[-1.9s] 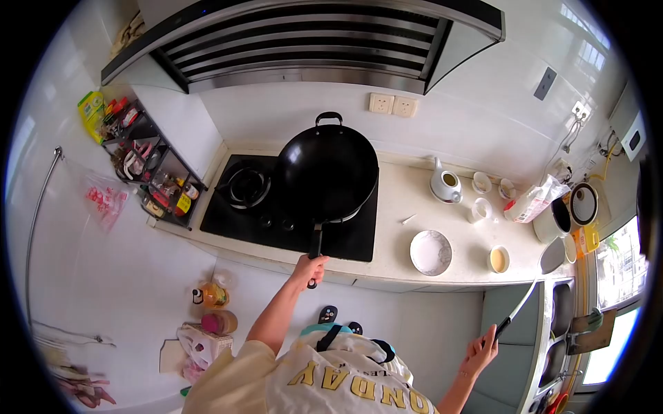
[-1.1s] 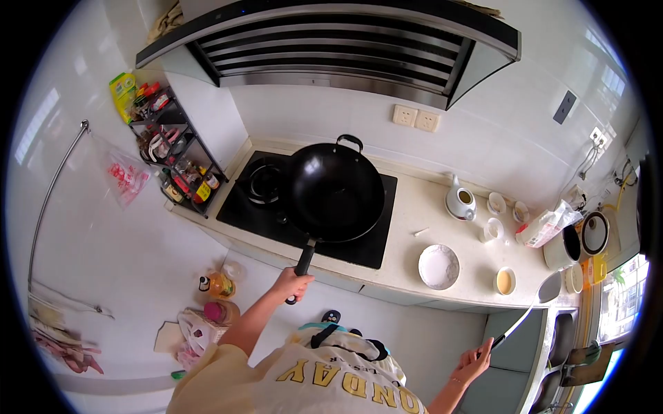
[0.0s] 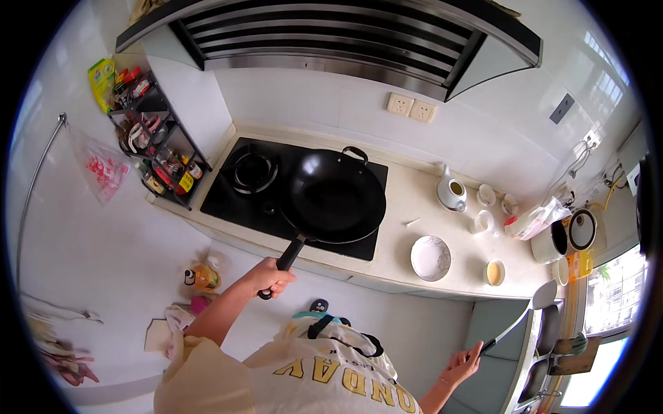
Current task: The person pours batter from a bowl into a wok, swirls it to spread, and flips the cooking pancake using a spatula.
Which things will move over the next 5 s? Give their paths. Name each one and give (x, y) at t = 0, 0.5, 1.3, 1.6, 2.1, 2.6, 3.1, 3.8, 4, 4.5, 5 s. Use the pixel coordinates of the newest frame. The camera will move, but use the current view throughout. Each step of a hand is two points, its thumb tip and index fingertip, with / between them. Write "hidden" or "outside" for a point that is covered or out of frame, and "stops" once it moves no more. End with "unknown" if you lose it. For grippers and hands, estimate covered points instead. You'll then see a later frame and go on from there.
black wok: (333, 197) (329, 170) (335, 184) (332, 181) (337, 171) stops
metal spatula with black handle: (519, 319) (517, 314) (506, 309) (496, 316) (433, 267) (375, 231) (439, 243) (389, 249) (401, 251) (425, 280) (421, 272)
left hand: (295, 278)/(288, 276) (300, 269)/(293, 265) (295, 257)/(284, 252) (290, 254)/(283, 249) (309, 247)/(303, 246) (377, 271)/(384, 280) (441, 281)/(440, 285) (383, 285)/(389, 295) (397, 286)/(399, 302) (422, 294)/(412, 309) (418, 282)/(409, 295)
right hand: (482, 345)/(471, 354) (479, 343)/(469, 354) (465, 340)/(457, 355) (457, 342)/(448, 355) (399, 308)/(398, 321) (392, 279)/(374, 282) (456, 284)/(436, 306) (497, 282)/(492, 280) (496, 280)/(492, 278) (499, 283)/(493, 282) (505, 286)/(499, 285)

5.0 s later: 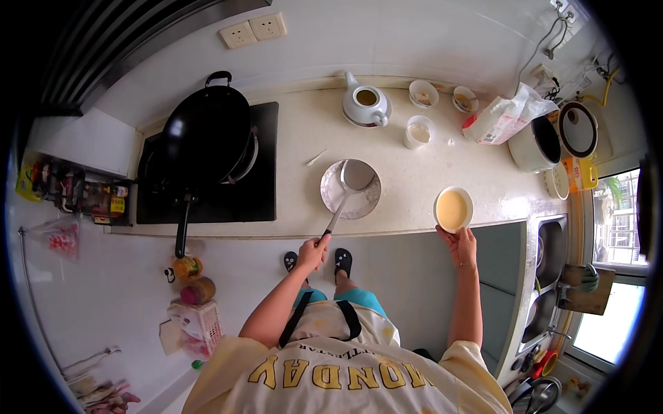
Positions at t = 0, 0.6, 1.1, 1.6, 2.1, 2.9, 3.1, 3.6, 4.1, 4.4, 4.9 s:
black wok: (206, 136) (206, 136) (205, 138) (197, 140) (202, 139) (199, 148) (198, 148) (198, 147) (187, 152) (171, 156) (144, 164)
white bowl of batter: (453, 209) (418, 200) (309, 172) (204, 146) (178, 112) (189, 120) (187, 120) (183, 120) (169, 123) (153, 125) (127, 137)
left hand: (329, 236)/(325, 252) (287, 236)/(290, 238) (186, 230)/(185, 231) (176, 232)/(171, 236) (181, 238)/(179, 241) (180, 245)/(179, 248) (178, 245)/(176, 248) (180, 244)/(176, 246) (174, 247)/(173, 251) (165, 247)/(164, 252) (147, 240)/(146, 246)
right hand: (460, 224)/(453, 221) (431, 214)/(422, 213) (322, 186)/(318, 184) (203, 160)/(208, 160) (172, 118)/(184, 116) (188, 121)/(197, 117) (185, 121)/(195, 118) (183, 121)/(191, 119) (168, 124)/(177, 126) (151, 126)/(161, 127) (125, 138)/(133, 138)

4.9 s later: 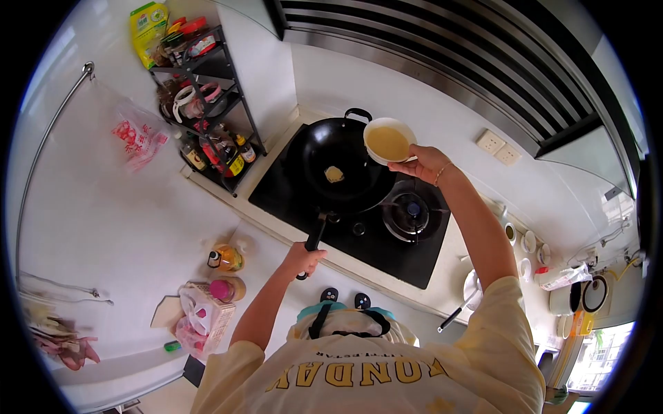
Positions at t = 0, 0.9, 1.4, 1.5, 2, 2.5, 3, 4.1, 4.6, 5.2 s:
black wok: (345, 167) (311, 142) (311, 143) stops
white bowl of batter: (390, 142) (336, 122) (331, 130) (329, 131) (328, 135) (329, 133) (326, 130) (321, 125) (320, 125) (316, 122)
left hand: (325, 254)/(317, 258) (305, 222)/(295, 226) (302, 221)/(292, 227) stops
right hand: (407, 149)/(400, 152) (350, 124)/(345, 128) (342, 133)/(340, 135) (341, 135)/(339, 135) (339, 137)/(337, 136) (338, 133)/(338, 134) (337, 131)/(337, 130) (332, 125)/(333, 125) (330, 125)/(331, 124) (327, 121)/(327, 125)

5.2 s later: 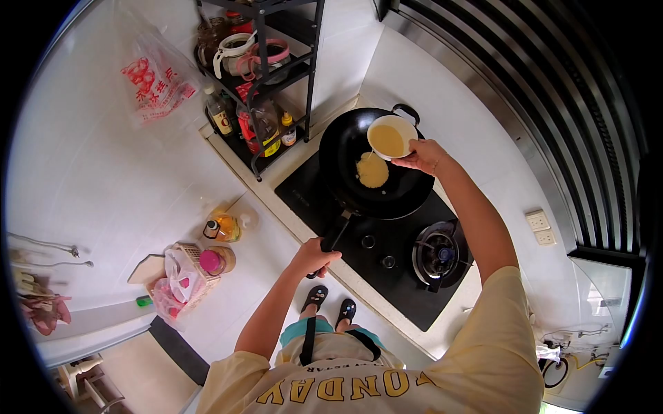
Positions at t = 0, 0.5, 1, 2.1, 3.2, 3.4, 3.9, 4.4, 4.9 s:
black wok: (376, 164) (373, 164) (373, 165) (374, 164) (385, 172) (394, 179) (448, 228) (472, 256) (471, 258)
white bowl of batter: (393, 138) (393, 136) (397, 140) (400, 136) (406, 136) (421, 141) (484, 199) (510, 245) (511, 248)
left hand: (340, 255)/(329, 258) (338, 256)/(327, 251) (344, 251)/(334, 252) (341, 254)/(333, 254) (344, 263)/(331, 264) (344, 271)/(332, 272) (385, 303)/(376, 302) (415, 320)/(407, 317) (415, 322)/(407, 320)
right hand: (407, 144)/(402, 146) (412, 141)/(403, 148) (411, 149)/(403, 151) (414, 147)/(406, 149) (422, 145)/(413, 147) (439, 151)/(429, 153) (497, 214)/(487, 211) (517, 261)/(509, 255) (517, 262)/(509, 259)

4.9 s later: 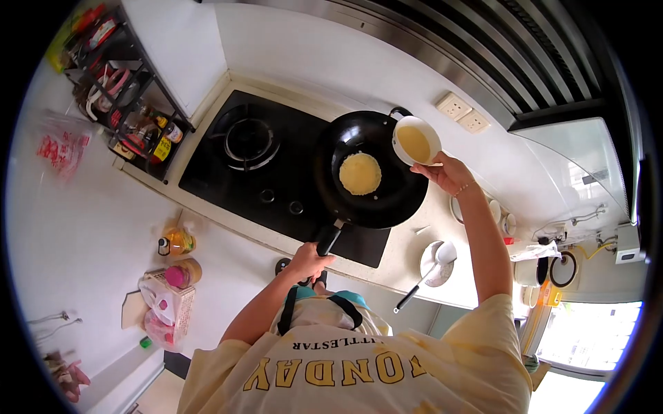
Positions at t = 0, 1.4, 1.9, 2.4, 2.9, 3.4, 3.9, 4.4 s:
white bowl of batter: (416, 142) (417, 151) (414, 151) (413, 155) (402, 159) (432, 166) (445, 220) (415, 245)
right hand: (431, 155)/(423, 156) (432, 163)/(422, 164) (430, 164)/(418, 163) (430, 167)/(418, 167) (417, 173)/(405, 173) (444, 182)/(432, 179) (449, 232)/(443, 230) (416, 257)/(411, 253)

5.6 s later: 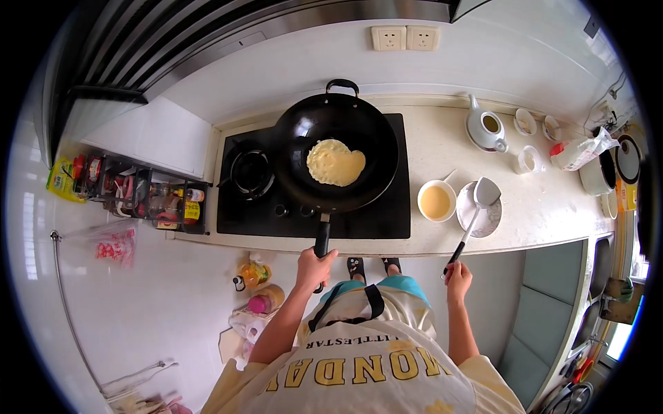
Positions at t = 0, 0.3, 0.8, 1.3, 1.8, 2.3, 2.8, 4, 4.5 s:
left hand: (336, 252)/(327, 263) (336, 251)/(326, 263) (339, 252)/(327, 264) (345, 252)/(334, 263) (366, 259)/(361, 259) (372, 270)/(359, 260) (340, 260)/(340, 267) (297, 268)/(299, 269) (293, 270)/(296, 272)
right hand: (458, 260)/(448, 268) (461, 285)/(452, 289) (463, 310)/(456, 314) (428, 257)/(422, 262) (348, 242)/(341, 254) (357, 247)/(351, 254) (349, 250)/(354, 261) (364, 248)/(377, 257) (362, 246)/(376, 257)

